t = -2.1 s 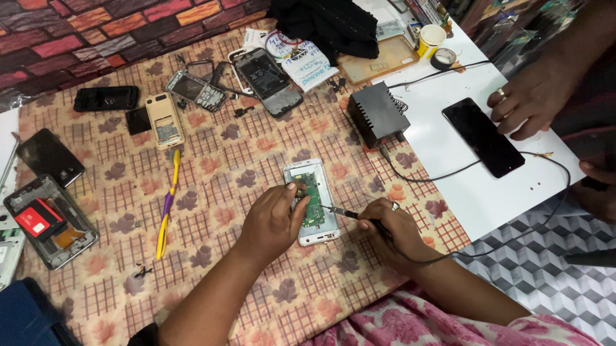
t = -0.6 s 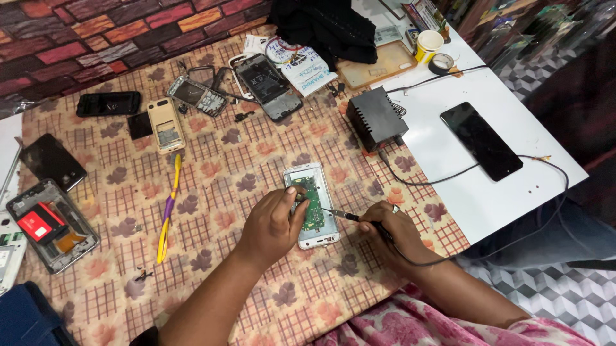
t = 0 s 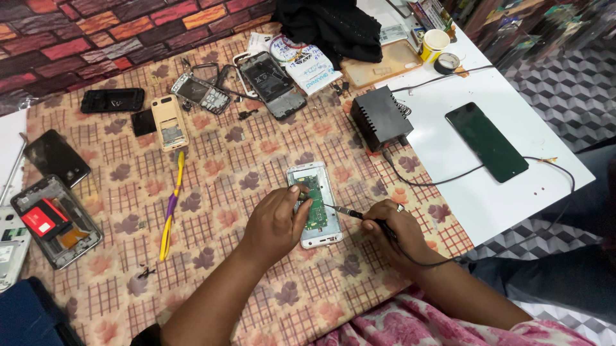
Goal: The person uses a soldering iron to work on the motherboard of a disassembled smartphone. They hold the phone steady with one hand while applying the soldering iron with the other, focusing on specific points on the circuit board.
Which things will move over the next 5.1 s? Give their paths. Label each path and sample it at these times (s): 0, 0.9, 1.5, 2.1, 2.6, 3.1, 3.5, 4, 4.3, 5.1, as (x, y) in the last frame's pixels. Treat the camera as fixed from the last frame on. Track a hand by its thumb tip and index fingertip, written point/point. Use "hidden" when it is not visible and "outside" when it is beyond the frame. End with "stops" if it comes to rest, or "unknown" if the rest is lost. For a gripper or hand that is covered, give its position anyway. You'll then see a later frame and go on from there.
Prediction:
black soldering iron: (363, 216) (362, 216) (361, 215) (364, 173) (361, 187) (359, 187) (359, 187) (359, 188) (358, 191) (354, 194)
right hand: (365, 223)/(367, 221) (363, 223)/(367, 218) (364, 222)/(367, 218) (371, 166)/(369, 168) (367, 181)/(368, 182) (366, 182)/(365, 182) (366, 181)/(366, 182) (366, 183)/(365, 183) (365, 186)/(366, 188) (362, 190)/(360, 191)

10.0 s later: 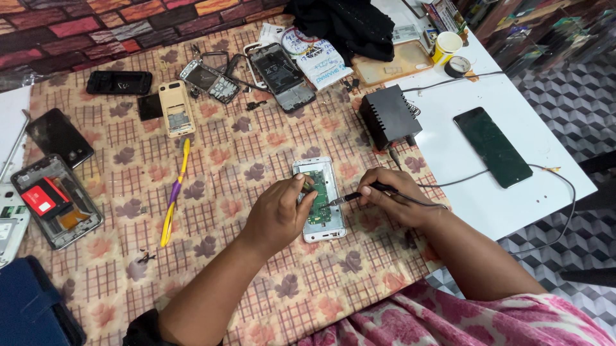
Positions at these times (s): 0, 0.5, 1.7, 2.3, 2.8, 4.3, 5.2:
black soldering iron: (358, 195) (357, 196) (355, 196) (356, 198) (357, 197) (356, 209) (355, 208)
left hand: (315, 196)/(302, 179) (316, 197)/(302, 178) (316, 196)/(303, 178) (317, 197)/(303, 178) (315, 197)/(303, 179) (316, 196)/(298, 176) (307, 192)/(282, 168)
right hand: (366, 191)/(364, 191) (365, 191)/(363, 194) (363, 195)/(361, 197) (363, 198)/(362, 198) (364, 195)/(363, 194) (367, 206)/(365, 203) (363, 206)/(362, 204)

